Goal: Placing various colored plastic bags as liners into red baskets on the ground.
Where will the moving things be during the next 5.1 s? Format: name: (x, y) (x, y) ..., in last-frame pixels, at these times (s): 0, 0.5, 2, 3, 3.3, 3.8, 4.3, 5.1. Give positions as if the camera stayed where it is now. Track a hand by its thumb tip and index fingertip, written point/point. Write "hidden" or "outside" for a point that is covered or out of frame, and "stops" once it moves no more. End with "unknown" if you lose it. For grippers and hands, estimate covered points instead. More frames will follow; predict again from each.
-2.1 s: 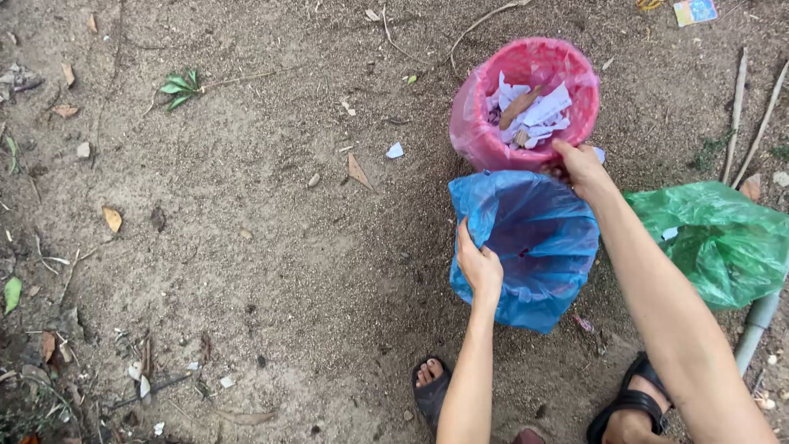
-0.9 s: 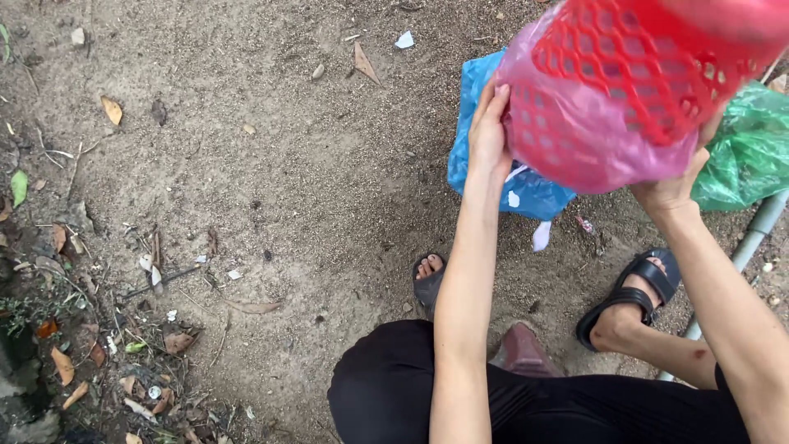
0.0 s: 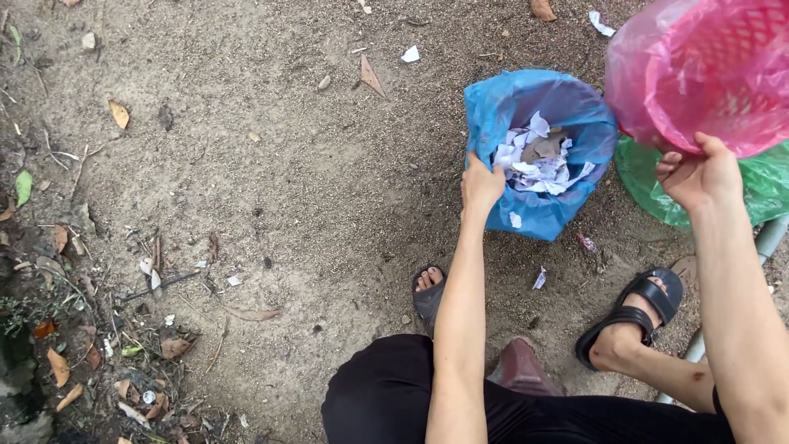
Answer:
red plastic basket: (709, 74) (605, 123) (523, 200) stops
red plastic basket: (542, 150) (451, 48) (567, 10) stops
pink plastic bag: (697, 76) (596, 122) (533, 171) (544, 162) (545, 167) (564, 176) (573, 140) (382, 158)
blue plastic bag: (539, 150) (445, 58) (546, 62) stops
pile of white paper scraps: (539, 158) (461, 48) outside stops
left hand: (501, 167)/(473, 154) (441, 107)/(407, 102) (458, 107)/(435, 109) (490, 173)/(459, 142) (490, 183)/(477, 173) (510, 188)/(498, 165) (527, 171)/(516, 139) (447, 162)/(417, 135)
right hand: (698, 133)/(677, 130) (597, 177)/(592, 180) (623, 167)/(604, 161) (602, 179)/(616, 161) (597, 174)/(604, 158) (590, 185)/(592, 162) (541, 230)/(531, 210) (631, 225)/(640, 213)

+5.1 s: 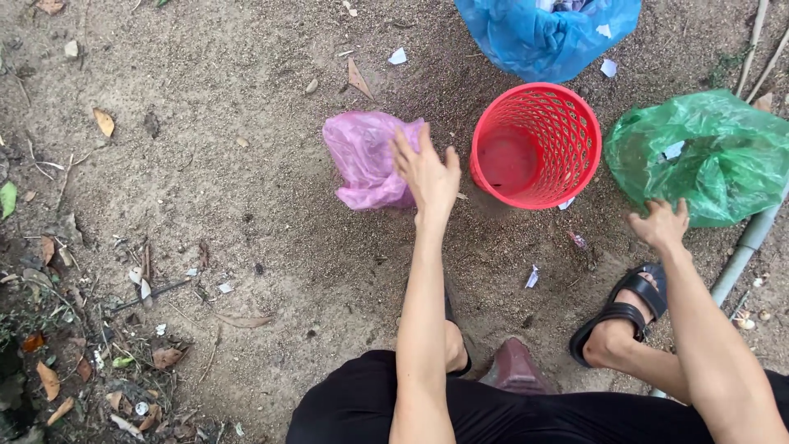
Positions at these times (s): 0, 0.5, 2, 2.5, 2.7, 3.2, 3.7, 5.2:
red plastic basket: (535, 146) (523, 146) (554, 120) stops
green plastic bag: (699, 158) (684, 105) (539, 148) (548, 139) (548, 142) (540, 139) (548, 142) (573, 159)
left hand: (449, 151)/(419, 124) (495, 129)/(482, 111) (477, 163)/(466, 153) (475, 186)/(492, 177) (490, 211)/(496, 206) (467, 185)/(465, 183) (459, 126)/(455, 117) (512, 149)/(503, 104)
right hand: (634, 212)/(643, 200) (749, 151)/(709, 160) (586, 159)/(609, 130) (634, 147)/(599, 159) (629, 154)/(611, 153) (626, 168)/(624, 162) (651, 138)/(661, 123) (562, 163)/(573, 145)

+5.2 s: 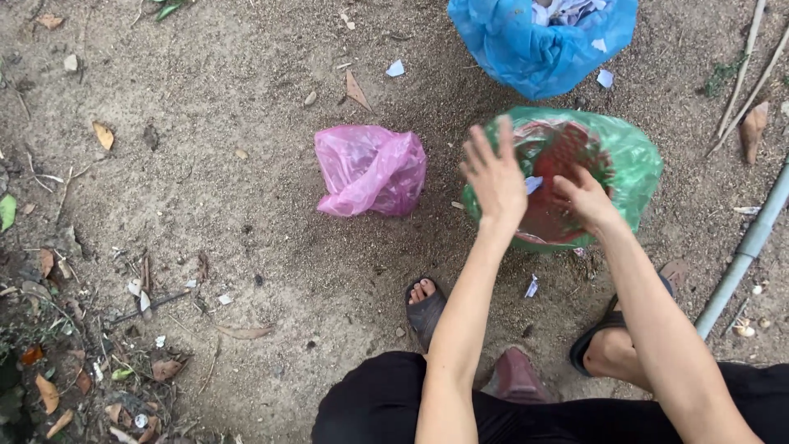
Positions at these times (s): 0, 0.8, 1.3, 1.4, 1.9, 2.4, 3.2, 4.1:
red plastic basket: (561, 17) (561, 17) (561, 17) (560, 6) (581, 14) (651, 64) (650, 90) (541, 62)
blue plastic bag: (544, 42) (544, 42) (544, 42) outside (581, 17) (647, 76) (615, 151) (508, 70)
pile of white paper scraps: (567, 11) (567, 11) (567, 11) (571, 3) (583, 7) (614, 120) hidden (563, 176)
left hand: (504, 165)/(495, 120) (547, 196)/(533, 172) (583, 59)/(555, 33) (564, 55)/(539, 42) (532, 73)/(516, 50) (554, 131)/(538, 116) (556, 167)/(532, 122) (494, 118)/(486, 108)
right hand: (554, 179)/(566, 161) (593, 180)/(622, 142) (587, 191)/(614, 158) (586, 190)/(612, 158) (589, 187)/(612, 159) (666, 136)/(682, 112) (646, 163)/(652, 125) (655, 145)/(666, 105)

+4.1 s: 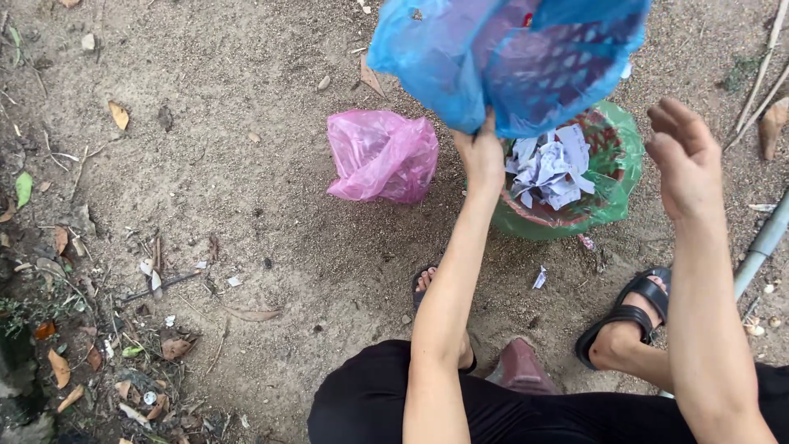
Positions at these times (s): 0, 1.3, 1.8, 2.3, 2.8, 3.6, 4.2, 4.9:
red plastic basket: (561, 179) (561, 179) (561, 179) (561, 179) (561, 179) (716, 120) outside (556, 54)
red plastic basket: (542, 52) (573, 42) (573, 42) (573, 42) (573, 42) (573, 42) (582, 96) (587, 216)
blue plastic bag: (505, 59) (564, 49) (564, 49) (564, 49) (564, 49) (564, 49) (568, 101) (574, 220)
green plastic bag: (570, 176) (570, 176) (570, 176) (574, 173) (559, 184) (706, 122) outside (570, 57)
pile of white paper scraps: (550, 166) (550, 166) (550, 166) (550, 166) (550, 166) (718, 123) outside (579, 26)
left hand: (494, 110)/(486, 100) (539, 91)/(500, 93) (488, 169)/(484, 174) (487, 166)/(483, 158) (473, 184)/(453, 168) (537, 149)/(526, 127) (555, 171)/(562, 145) (517, 228)/(533, 213)
right hand: (658, 138)/(671, 97) (615, 195)/(636, 167) (647, 163)/(647, 160) (633, 177)/(615, 176) (593, 182)/(604, 167) (701, 166)/(687, 155) outside (659, 83)/(700, 53)

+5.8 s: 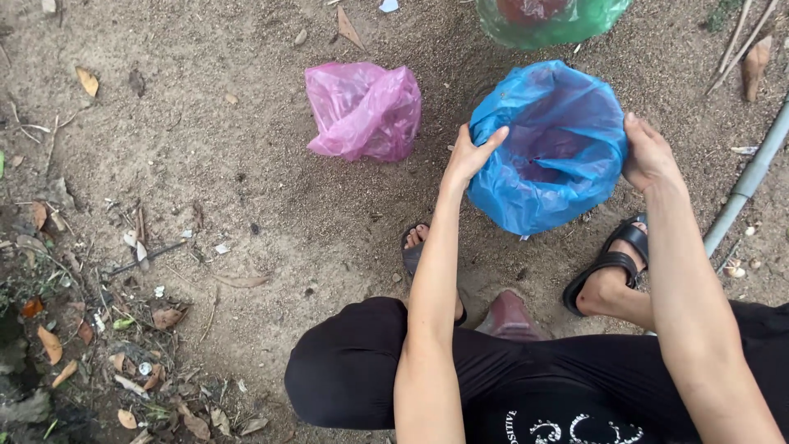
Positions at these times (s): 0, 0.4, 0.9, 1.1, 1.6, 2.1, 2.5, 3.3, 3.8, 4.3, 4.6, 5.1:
red plastic basket: (551, 146) (551, 146) (551, 146) (551, 146) (567, 155) (565, 147) (557, 144) (571, 159) stops
pink plastic bag: (364, 112) (364, 112) (364, 112) (364, 112) (364, 112) (364, 112) (343, 131) (610, 147) (597, 147) (571, 146) (558, 149) (567, 138)
blue plastic bag: (547, 148) (572, 137) (641, 112) (660, 119) (717, 141) stops
left hand: (506, 132)/(478, 120) (556, 113)/(518, 86) (609, 129)/(621, 103) (579, 113)/(550, 75) (508, 162)/(483, 130) (456, 133)/(431, 118) (400, 138)/(378, 125) (501, 153)/(524, 100) (514, 153)/(533, 98) (493, 148)/(500, 111) (478, 150)/(469, 127) (500, 165)/(505, 164)
right hand: (632, 112)/(614, 112) (648, 112)/(656, 109) (678, 133)/(692, 117) unknown

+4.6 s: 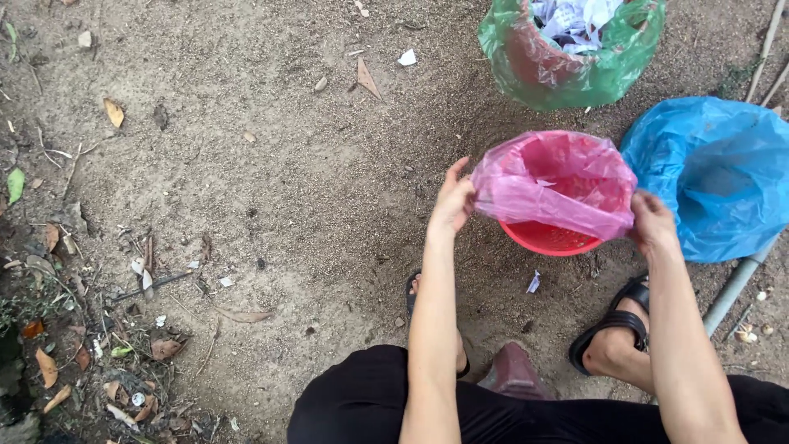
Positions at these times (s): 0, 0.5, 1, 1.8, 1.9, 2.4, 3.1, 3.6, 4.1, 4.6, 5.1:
red plastic basket: (558, 195) (558, 195) (558, 195) (549, 163) (554, 158) (532, 187) (533, 176) (535, 178) (548, 171) (538, 179) (540, 184)
pink plastic bag: (555, 185) (560, 167) (556, 195) (559, 144) (558, 143) (533, 175) (535, 167) (536, 173) (551, 167) (540, 175) (539, 183)
left hand: (481, 180)/(473, 158) (501, 196)/(506, 194) (504, 244)/(505, 242) (493, 189)/(501, 180) (492, 175)/(493, 175) (512, 193)/(497, 194) (454, 175)/(461, 168) (462, 185)/(472, 179) (479, 195)/(487, 186) (433, 144)/(461, 140) (449, 153)/(441, 149)
right hand: (633, 195)/(634, 187) (567, 217)/(576, 193) (578, 248)/(577, 237) (585, 200)/(572, 199) (578, 200)/(576, 192) (569, 210)/(567, 208) (565, 212)/(559, 212) (573, 209)/(573, 207) (578, 204)/(579, 211) (585, 219)/(587, 226) (592, 200)/(591, 212)

